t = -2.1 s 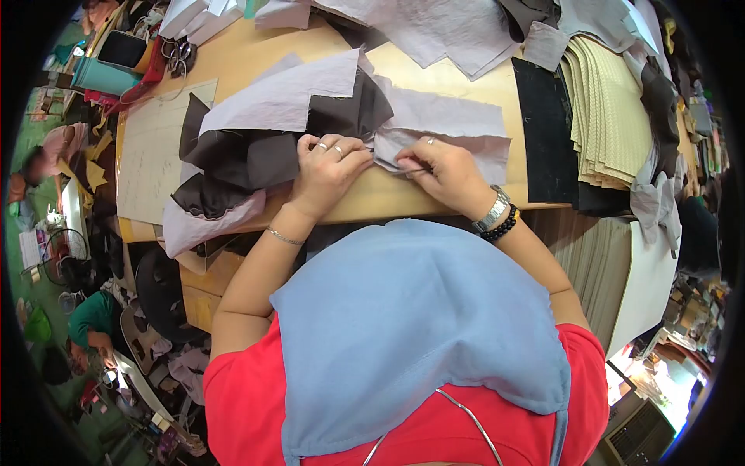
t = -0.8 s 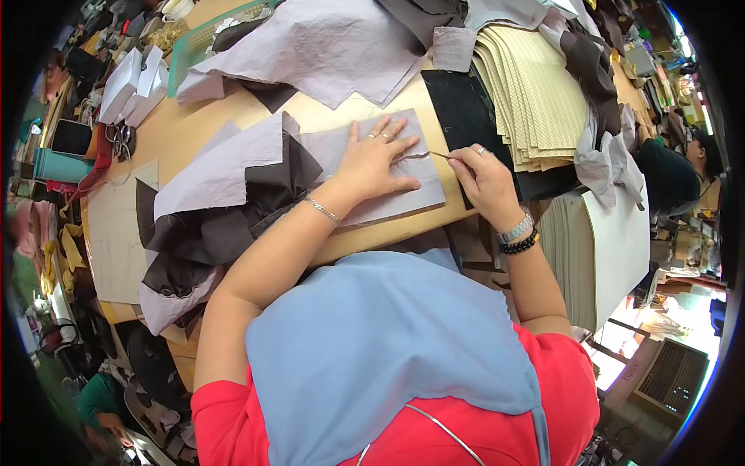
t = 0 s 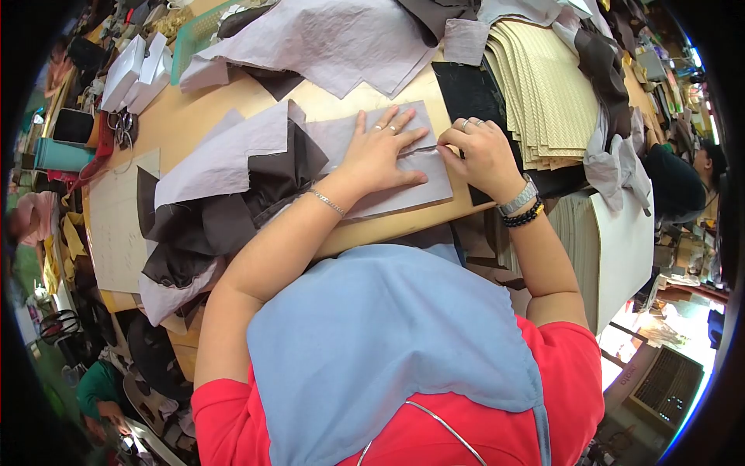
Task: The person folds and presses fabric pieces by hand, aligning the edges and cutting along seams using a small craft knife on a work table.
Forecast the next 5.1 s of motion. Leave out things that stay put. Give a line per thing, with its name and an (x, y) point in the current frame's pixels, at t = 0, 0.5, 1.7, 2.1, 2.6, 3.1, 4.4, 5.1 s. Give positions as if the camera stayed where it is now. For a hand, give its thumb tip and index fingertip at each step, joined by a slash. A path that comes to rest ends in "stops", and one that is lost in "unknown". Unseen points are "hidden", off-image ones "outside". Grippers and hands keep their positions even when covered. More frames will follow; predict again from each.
gray-handled pointed craft tool: (448, 147) (450, 146) (449, 145) (459, 142) (468, 157) (432, 150) (381, 157) (377, 152)
lilac and dark brown sewn fabric piece: (290, 176) (290, 176) (290, 176) (290, 176) (290, 176) (290, 176) (267, 187) (270, 189)
right hand: (443, 147)/(449, 145) (444, 147)/(451, 143) (443, 146)/(450, 142) (454, 145)/(461, 140) (469, 147)/(457, 131) (421, 169)/(416, 159) (364, 172)/(365, 163) (370, 167)/(370, 159)

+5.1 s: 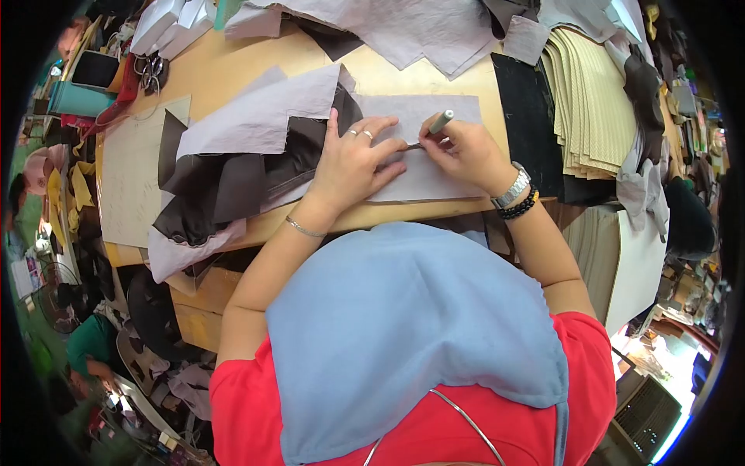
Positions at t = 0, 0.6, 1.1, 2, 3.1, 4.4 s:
gray-handled pointed craft tool: (434, 129) (449, 146) (470, 126) (468, 123) (548, 112) (480, 117)
left hand: (400, 167)/(401, 149) (400, 167)/(396, 135) (399, 166)/(395, 134) (399, 167)/(394, 134) stops
right hand: (425, 143)/(427, 136) (442, 147)/(440, 145) (459, 142)/(461, 133) (450, 139)/(451, 133) (527, 123)/(531, 119) (462, 136)/(467, 127)

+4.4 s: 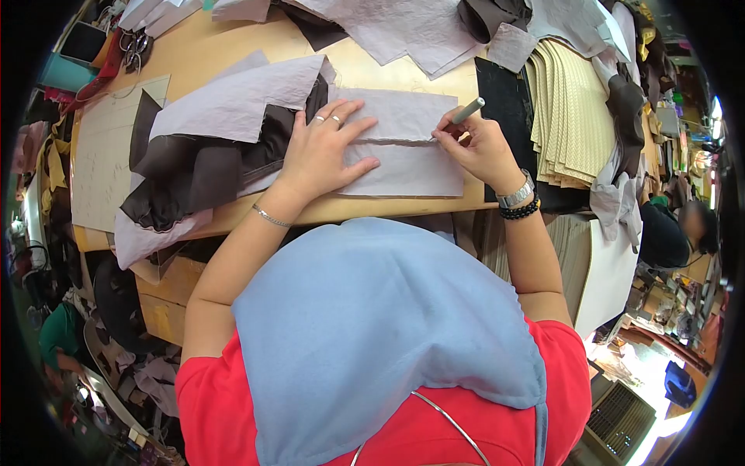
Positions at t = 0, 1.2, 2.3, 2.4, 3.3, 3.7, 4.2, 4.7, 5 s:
gray-handled pointed craft tool: (458, 118) (476, 115) (476, 145) (474, 144) (461, 133) (461, 133) (467, 114) (482, 121) (509, 126)
left hand: (372, 162)/(368, 123) (373, 162)/(369, 123) (425, 135)/(418, 130) (424, 137)/(417, 131) (423, 139)/(414, 133) stops
right hand: (437, 135)/(443, 127) (454, 129)/(459, 123) (450, 149)/(454, 143) (449, 148)/(453, 141) (443, 143)/(446, 135) (443, 142)/(446, 134) (452, 135)/(453, 126) (480, 137)/(483, 130) (486, 136)/(490, 129)

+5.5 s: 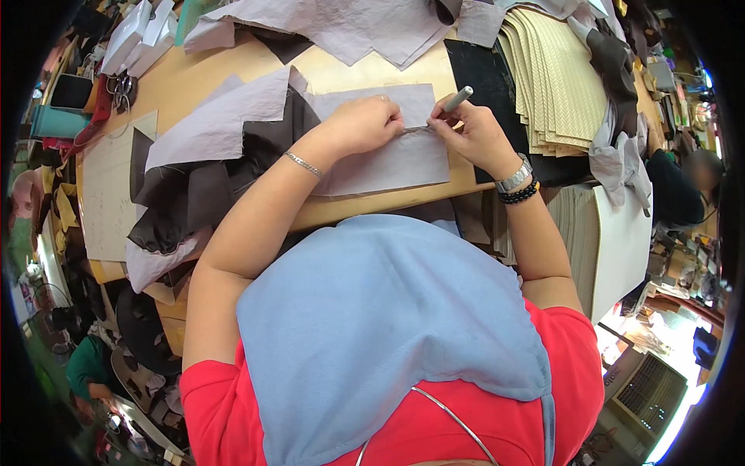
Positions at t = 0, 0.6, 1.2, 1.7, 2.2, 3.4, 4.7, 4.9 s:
gray-handled pointed craft tool: (449, 107) (448, 105) (497, 115) (480, 118) (475, 110) (467, 121) (394, 140) (371, 145)
left hand: (399, 127)/(391, 126) (399, 127)/(388, 126) (407, 127)/(395, 127) (439, 132)/(429, 122) (424, 147)/(418, 117) (339, 157)/(332, 124) (337, 166)/(329, 118) (338, 165)/(330, 116)
right hand: (433, 124)/(436, 116) (440, 125)/(443, 115) (472, 109)/(473, 103) (456, 121)/(457, 119) (453, 119)/(457, 117) (442, 124)/(443, 122) (390, 143)/(390, 140) (375, 150)/(376, 146)

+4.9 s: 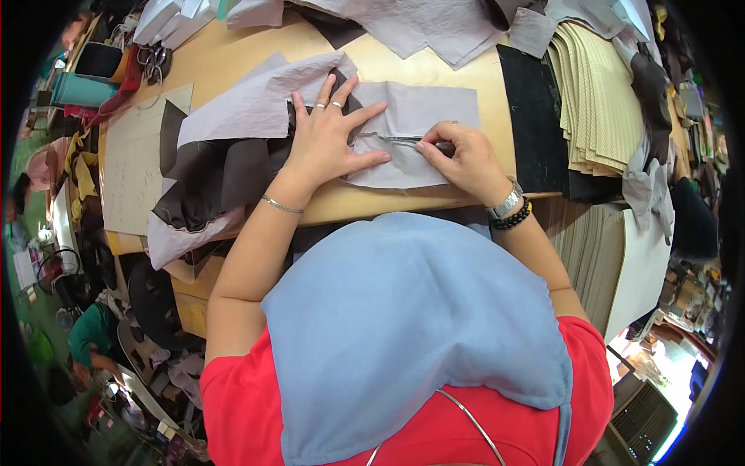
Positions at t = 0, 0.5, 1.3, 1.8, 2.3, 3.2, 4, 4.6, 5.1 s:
gray-handled pointed craft tool: (421, 142) (428, 136) (411, 134) (437, 120) (423, 130) (392, 128) (402, 127) (514, 101) (528, 109)
left hand: (384, 158)/(380, 108) (384, 160)/(380, 106) (384, 159)/(380, 106) (384, 161)/(380, 105) (367, 161)/(361, 109) (367, 162)/(362, 108) (369, 164)/(363, 105) (364, 177)/(351, 108) (443, 168)/(448, 108)
right hand: (425, 147)/(426, 143) (430, 139)/(438, 138) (407, 137)/(418, 135) (428, 127)/(431, 132) (412, 133)/(420, 131) (392, 129)/(402, 126) (400, 127)/(404, 134) (513, 101)/(517, 101) (465, 156)/(473, 144)

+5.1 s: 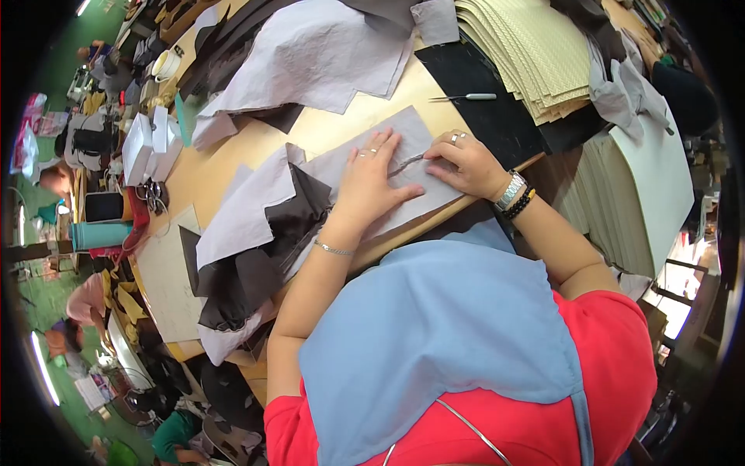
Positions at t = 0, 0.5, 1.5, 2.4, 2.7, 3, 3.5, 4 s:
left hand: (418, 190)/(396, 137) (418, 197)/(404, 162) (404, 161)/(401, 147) (404, 159)/(403, 147) (402, 164)/(405, 153) (398, 163)/(402, 152) (406, 174)/(407, 168) (407, 172)/(411, 163)
right hand: (431, 171)/(431, 157) (430, 170)/(425, 156) (430, 170)/(425, 159) (429, 169)/(422, 161) (430, 170)/(426, 159) (429, 169)/(426, 159) (435, 157)/(432, 145) (436, 154)/(434, 141)

